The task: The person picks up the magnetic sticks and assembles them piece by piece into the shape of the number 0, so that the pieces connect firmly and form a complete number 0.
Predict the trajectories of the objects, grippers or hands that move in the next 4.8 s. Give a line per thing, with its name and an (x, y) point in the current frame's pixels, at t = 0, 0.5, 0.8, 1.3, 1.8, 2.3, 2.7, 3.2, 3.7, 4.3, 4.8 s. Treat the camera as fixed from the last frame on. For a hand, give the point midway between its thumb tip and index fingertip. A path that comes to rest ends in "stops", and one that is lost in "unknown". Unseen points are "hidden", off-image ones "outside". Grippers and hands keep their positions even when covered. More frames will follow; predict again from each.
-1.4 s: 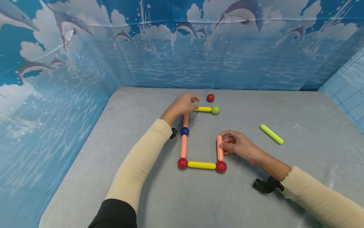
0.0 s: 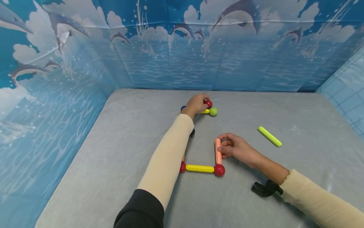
red magnetic ball: (209, 104) (211, 95) (211, 107) (210, 121) (211, 126) (214, 132) (215, 132) (215, 133) stops
left hand: (214, 103) (218, 96) (219, 108) (216, 122) (218, 127) (221, 132) (222, 132) (222, 132) (221, 133) (190, 128) (189, 134)
right hand: (222, 144) (222, 144) (222, 144) (223, 144) (222, 143) (222, 143) (222, 144) (222, 144) (223, 144) (268, 127) (272, 136)

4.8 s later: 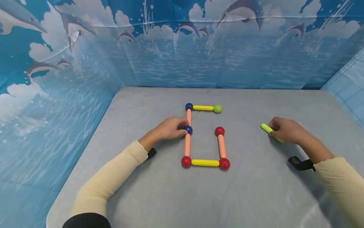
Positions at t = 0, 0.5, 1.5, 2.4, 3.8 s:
lime green magnetic stick: (272, 132) (270, 134) (238, 113) (220, 117) hidden
right hand: (277, 132) (273, 131) (242, 108) (226, 111) unknown

